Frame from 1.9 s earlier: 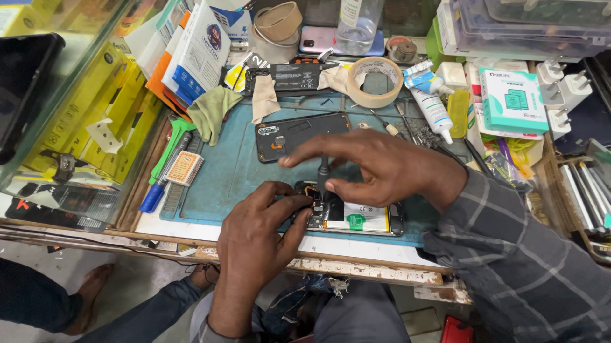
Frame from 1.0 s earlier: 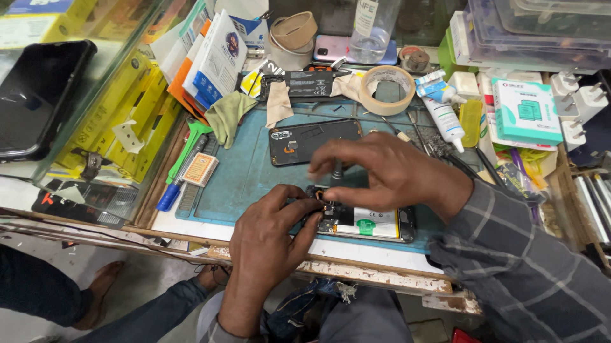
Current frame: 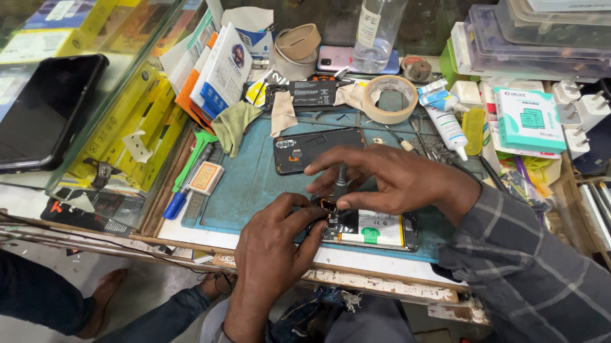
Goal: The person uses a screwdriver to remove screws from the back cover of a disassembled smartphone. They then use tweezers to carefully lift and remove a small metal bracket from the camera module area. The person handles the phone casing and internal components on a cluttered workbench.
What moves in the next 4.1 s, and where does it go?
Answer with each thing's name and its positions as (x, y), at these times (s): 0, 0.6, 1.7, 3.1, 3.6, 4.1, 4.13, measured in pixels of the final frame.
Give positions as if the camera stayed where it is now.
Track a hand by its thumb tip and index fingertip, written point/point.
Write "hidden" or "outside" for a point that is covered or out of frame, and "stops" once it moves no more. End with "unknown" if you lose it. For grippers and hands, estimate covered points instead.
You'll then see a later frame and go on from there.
grey precision screwdriver: (342, 179) (343, 173) (366, 116) (331, 168) (338, 153) (335, 166) (336, 167)
left hand: (323, 225)/(323, 212) (324, 223)/(323, 213) (323, 223)/(321, 213) (317, 220)/(315, 214) (302, 188)/(300, 183) (302, 171)/(292, 179) (302, 171)/(292, 180)
right hand: (340, 209)/(313, 171) (337, 197)/(312, 150) (350, 130)/(355, 86) (319, 190)/(308, 132) (318, 173)/(330, 100) (314, 187)/(318, 126) (313, 187)/(317, 126)

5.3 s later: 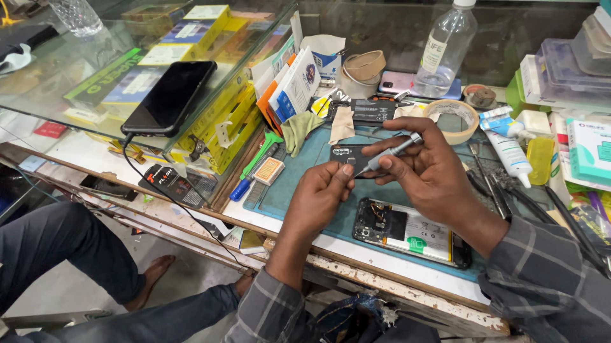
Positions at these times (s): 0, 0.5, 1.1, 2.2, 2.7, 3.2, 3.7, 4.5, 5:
grey precision screwdriver: (386, 156) (385, 156) (385, 154) (383, 158) (391, 185) (397, 206) (393, 204) (392, 209) (395, 203)
left hand: (351, 166)/(353, 188) (349, 164)/(354, 183) (345, 161)/(348, 184) (348, 168)/(351, 191) (366, 183)/(357, 186) (361, 181)/(356, 187) stops
right hand: (384, 161)/(387, 128) (386, 163)/(386, 128) (385, 166)/(386, 131) (380, 168)/(381, 133) (386, 205)/(378, 150) (386, 222)/(373, 186) (382, 220)/(366, 187) (380, 231)/(369, 198) (379, 228)/(367, 197)

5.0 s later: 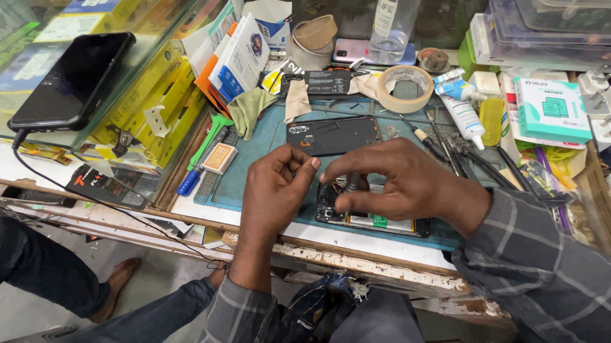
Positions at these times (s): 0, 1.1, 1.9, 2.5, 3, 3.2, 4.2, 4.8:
grey precision screwdriver: (353, 182) (345, 185) (349, 186) (346, 189) (349, 188) (349, 183) (384, 107) (360, 125)
left hand: (316, 162)/(311, 170) (315, 160)/(310, 169) (315, 159)/(310, 168) (307, 155)/(305, 163) (308, 153)/(306, 165) (309, 156)/(306, 164) (348, 221)/(321, 172) (326, 183)/(320, 162)
right hand: (338, 210)/(323, 179) (336, 213)/(318, 177) (346, 217)/(330, 179) (335, 213)/(320, 186) (343, 208)/(321, 177) (338, 212)/(323, 176) (375, 118)/(377, 80) (360, 124)/(360, 87)

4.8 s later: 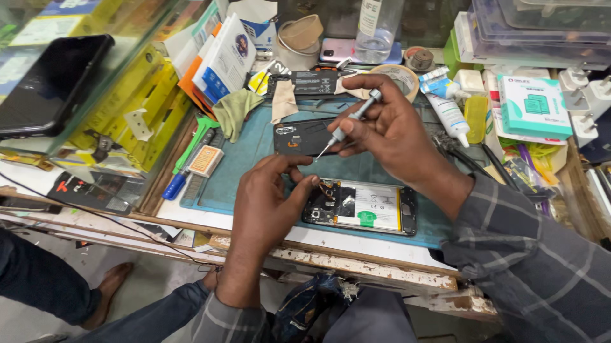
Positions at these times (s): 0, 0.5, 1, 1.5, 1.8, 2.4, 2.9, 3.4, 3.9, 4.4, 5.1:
grey precision screwdriver: (347, 124) (340, 137) (338, 139) (336, 145) (344, 134) (354, 125) (362, 112) (346, 147) (338, 155) (322, 172) (318, 176)
left hand: (314, 182)/(308, 162) (311, 177)/(308, 170) (307, 178)/(306, 175) (307, 181)/(305, 178) (308, 189)/(304, 157) (323, 231)/(308, 169) (317, 234)/(307, 168) (314, 233)/(306, 167) (315, 231)/(305, 168) (316, 228)/(302, 171) (316, 228)/(298, 179)
right hand: (347, 122)/(347, 86) (338, 138)/(337, 99) (337, 145)/(334, 104) (333, 162)/(325, 119) (341, 145)/(343, 99) (352, 128)/(358, 79) (358, 116)/(378, 55) (333, 165)/(339, 113) (327, 174)/(327, 127) (316, 193)/(302, 151) (313, 200)/(295, 160)

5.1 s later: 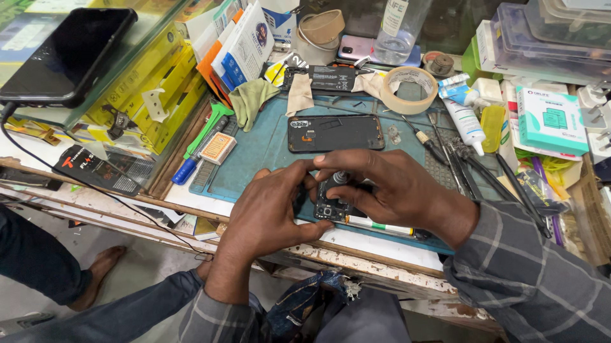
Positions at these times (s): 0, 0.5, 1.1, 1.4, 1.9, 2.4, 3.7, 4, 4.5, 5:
grey precision screwdriver: (339, 178) (327, 186) (325, 180) (324, 182) (326, 184) (330, 182) (401, 111) (397, 122) hidden hidden
left hand: (327, 231)/(312, 180) (328, 227)/(313, 185) (326, 228)/(310, 181) (326, 228)/(310, 188) (327, 228)/(310, 188) (328, 230)/(313, 174) (336, 233)/(327, 168) (338, 233)/(328, 169) (344, 237)/(332, 180) (319, 174)/(312, 158)
right hand: (331, 202)/(318, 160) (328, 204)/(306, 169) (327, 200)/(308, 155) (323, 201)/(305, 162) (322, 203)/(301, 159) (322, 198)/(316, 174) (414, 108)/(412, 101) (419, 139)/(408, 126) (397, 140)/(402, 133) (384, 151)/(384, 145)

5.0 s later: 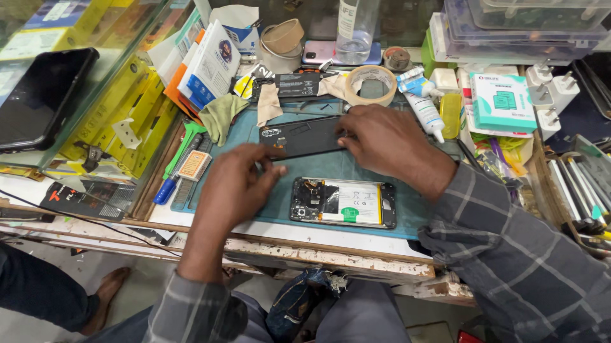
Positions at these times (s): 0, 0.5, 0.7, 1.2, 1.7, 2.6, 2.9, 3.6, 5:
black phone back cover: (305, 137) (312, 138) (312, 139) (312, 137) (307, 141) (313, 150) stops
left hand: (283, 173)/(276, 158) (295, 138)/(293, 131) (295, 140)/(290, 130) (291, 138)/(289, 135) (289, 134)/(286, 132) (259, 165)/(258, 153) (269, 176)/(262, 153) (265, 159)/(262, 148) (308, 209)/(290, 167)
right hand: (343, 143)/(344, 138) (343, 151)/(345, 146) (343, 150)/(346, 146) (345, 144)/(334, 116) (335, 166)/(332, 122) (342, 177)/(327, 124) (339, 156)/(326, 130) (341, 137)/(326, 134) (346, 136)/(331, 122)

